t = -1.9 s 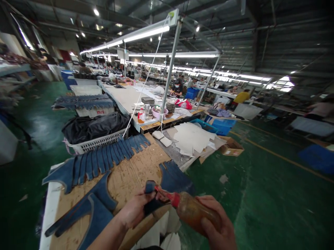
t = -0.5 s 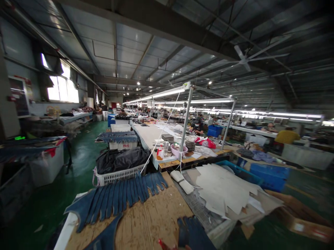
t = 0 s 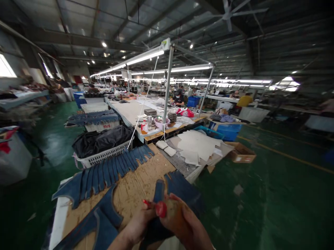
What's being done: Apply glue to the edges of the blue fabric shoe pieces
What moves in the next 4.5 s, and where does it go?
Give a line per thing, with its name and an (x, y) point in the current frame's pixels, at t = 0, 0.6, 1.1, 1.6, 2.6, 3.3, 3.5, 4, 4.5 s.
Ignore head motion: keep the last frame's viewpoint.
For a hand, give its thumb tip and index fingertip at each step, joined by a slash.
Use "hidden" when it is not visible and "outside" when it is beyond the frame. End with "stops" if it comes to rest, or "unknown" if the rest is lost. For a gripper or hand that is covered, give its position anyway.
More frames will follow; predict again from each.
amber glue bottle with red nozzle: (172, 217) (198, 221) (200, 228) (195, 235) (203, 244) (194, 235) (197, 230) (192, 220) (188, 225)
blue fabric shoe piece: (156, 224) (154, 227) (148, 246) (148, 249) (156, 218) (155, 211) (154, 206) (157, 208) (153, 195)
left hand: (163, 211)/(166, 210) (158, 204)/(159, 211) (157, 211)/(157, 218) (159, 217)/(159, 226) (146, 213)/(161, 208) (147, 207)/(160, 202) (147, 205)/(160, 200) (147, 205)/(160, 199) (165, 175)/(164, 183)
right hand: (184, 207)/(173, 198) (207, 228)/(205, 217) (207, 237)/(206, 226) (202, 245)/(201, 233) (217, 246)/(207, 233) (205, 233)/(197, 223) (206, 228)/(198, 219) (203, 221)/(199, 213) (196, 224)/(190, 212)

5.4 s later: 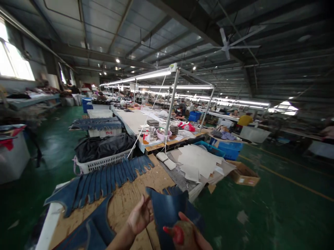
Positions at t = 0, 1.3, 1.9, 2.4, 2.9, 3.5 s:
amber glue bottle with red nozzle: (183, 235) (199, 224) (202, 223) (198, 226) (206, 224) (202, 245)
blue fabric shoe piece: (166, 212) (160, 226) (161, 229) (159, 238) (156, 230) (138, 213)
left hand: (146, 195)/(154, 199) (168, 197)/(165, 210) (170, 205)/(170, 212) (174, 209)/(170, 221) (163, 205)/(169, 204) (158, 205)/(169, 198)
right hand: (188, 226)/(179, 218) (207, 232)/(206, 223) (207, 233)/(208, 223) (203, 235)/(204, 224) (213, 228)/(211, 220) (213, 247)/(207, 236)

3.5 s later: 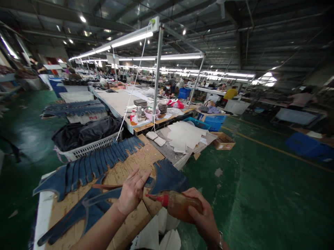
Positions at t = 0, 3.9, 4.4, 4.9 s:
blue fabric shoe piece: (92, 197) (94, 187) (100, 171) (95, 179)
blue fabric shoe piece: hidden (98, 200) (113, 182) (111, 185)
left hand: (140, 181)/(151, 174) (106, 183)/(105, 181) (115, 173)/(117, 174) (110, 164)/(113, 164)

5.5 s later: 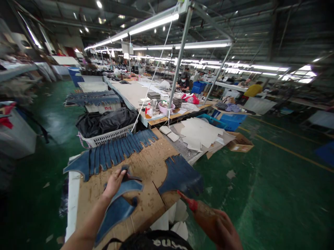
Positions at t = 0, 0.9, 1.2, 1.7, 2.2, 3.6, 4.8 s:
amber glue bottle with red nozzle: (207, 219) (210, 208) (209, 203) (214, 203) (210, 206) (203, 206) (203, 197)
blue fabric shoe piece: (124, 186) (165, 220) (167, 225) (164, 218) (161, 192) (164, 190) (200, 166)
blue fabric shoe piece: (125, 187) (129, 177) stops
left hand: (127, 170)/(128, 176) (168, 191)/(168, 197) (174, 193)/(172, 201) (174, 196)/(172, 206) (159, 192)/(169, 188) (159, 189)/(166, 185) (191, 138)/(193, 144)
right hand: (215, 217)/(212, 211) (217, 215)/(217, 207) (216, 213)/(216, 205) (222, 207)/(220, 198) (218, 209)/(213, 200) (210, 206)/(205, 199) (216, 196)/(203, 180)

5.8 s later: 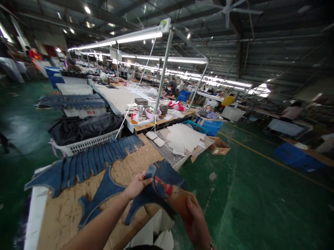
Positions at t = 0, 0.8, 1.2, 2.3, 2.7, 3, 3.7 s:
amber glue bottle with red nozzle: (181, 201) (182, 198) (180, 200) (185, 204) (181, 214) (183, 204) (178, 210)
blue fabric shoe piece: (148, 194) (143, 212) (144, 210) (140, 180) (146, 187) stops
left hand: (155, 178)/(155, 181) (151, 183)/(151, 189) (153, 185)/(154, 191) (144, 184)/(152, 185) (142, 185)/(151, 185) stops
right hand: (186, 197)/(183, 192) (186, 202)/(186, 196) (185, 203)/(185, 197) (191, 203)/(188, 197) (189, 212)/(184, 206) (188, 201)/(186, 198) (185, 206)/(182, 203)

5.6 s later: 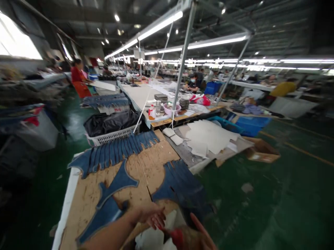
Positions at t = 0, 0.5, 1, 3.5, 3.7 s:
amber glue bottle with red nozzle: (184, 238) (188, 234) (177, 209) outside outside
blue fabric shoe piece: (121, 179) (121, 179) (121, 179) (119, 235) outside
right hand: (197, 231)/(190, 217) (192, 217)/(186, 215) (180, 209)/(179, 209) outside/(211, 237) outside

